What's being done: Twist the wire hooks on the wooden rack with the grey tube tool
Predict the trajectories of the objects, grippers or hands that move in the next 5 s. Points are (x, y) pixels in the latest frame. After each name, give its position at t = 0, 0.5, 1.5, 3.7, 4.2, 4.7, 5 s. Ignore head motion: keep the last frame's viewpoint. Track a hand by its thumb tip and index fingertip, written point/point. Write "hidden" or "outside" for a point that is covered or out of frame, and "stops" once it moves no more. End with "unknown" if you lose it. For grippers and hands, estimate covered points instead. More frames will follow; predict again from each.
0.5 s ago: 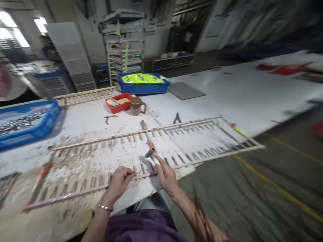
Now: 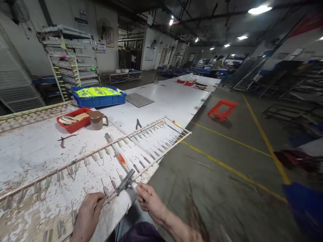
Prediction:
grey T-shaped tube tool: (128, 182) (124, 189) (116, 207) (123, 192) (125, 192) (126, 193) (122, 187)
left hand: (103, 199)/(105, 200) (106, 203)/(110, 204) (106, 204)/(109, 208) (102, 209)/(105, 213) (101, 209)/(105, 213) stops

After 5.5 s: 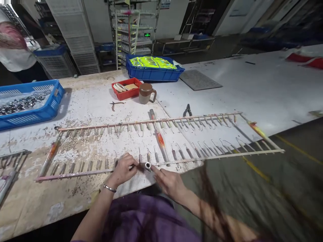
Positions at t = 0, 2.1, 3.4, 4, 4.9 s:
grey T-shaped tube tool: (149, 167) (160, 161) (153, 170) (165, 157) (164, 155)
left hand: (135, 165)/(137, 169) (134, 164)/(138, 167) (135, 163)/(137, 167) (133, 160)/(135, 160) (145, 160)/(146, 162)
right hand: (160, 175)/(153, 164) (170, 176)/(165, 162) (165, 179)/(158, 168) (172, 170)/(169, 157) (168, 167)/(166, 157)

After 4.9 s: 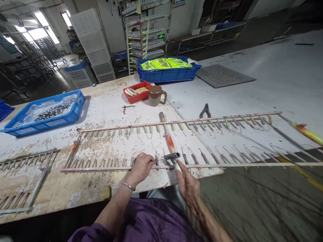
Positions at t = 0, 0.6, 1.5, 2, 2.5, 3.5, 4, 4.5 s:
grey T-shaped tube tool: (173, 158) (172, 158) (163, 165) (170, 164) (169, 165) (166, 168) (174, 163) (165, 166)
right hand: (178, 171)/(176, 160) (176, 170)/(174, 160) (179, 178)/(173, 164) (179, 179)/(172, 165) unknown

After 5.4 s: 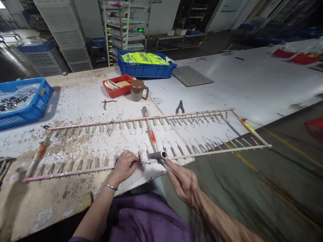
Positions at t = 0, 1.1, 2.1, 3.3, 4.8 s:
grey T-shaped tube tool: (160, 157) (162, 164) (155, 163) (152, 156) (150, 163)
right hand: (166, 172)/(161, 159) (167, 175)/(161, 162) (160, 172)/(154, 160) (159, 170)/(155, 157) (162, 173)/(155, 162)

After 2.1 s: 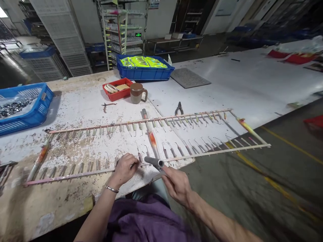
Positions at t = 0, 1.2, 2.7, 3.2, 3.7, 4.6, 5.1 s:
grey T-shaped tube tool: (156, 164) (152, 157) (151, 165) (159, 158) (159, 161) (154, 166) (156, 166)
right hand: (161, 174)/(155, 162) (160, 171)/(156, 159) (163, 174)/(155, 163) (167, 174)/(162, 161) (171, 176)/(164, 162) (165, 176)/(158, 164) (166, 177)/(160, 165)

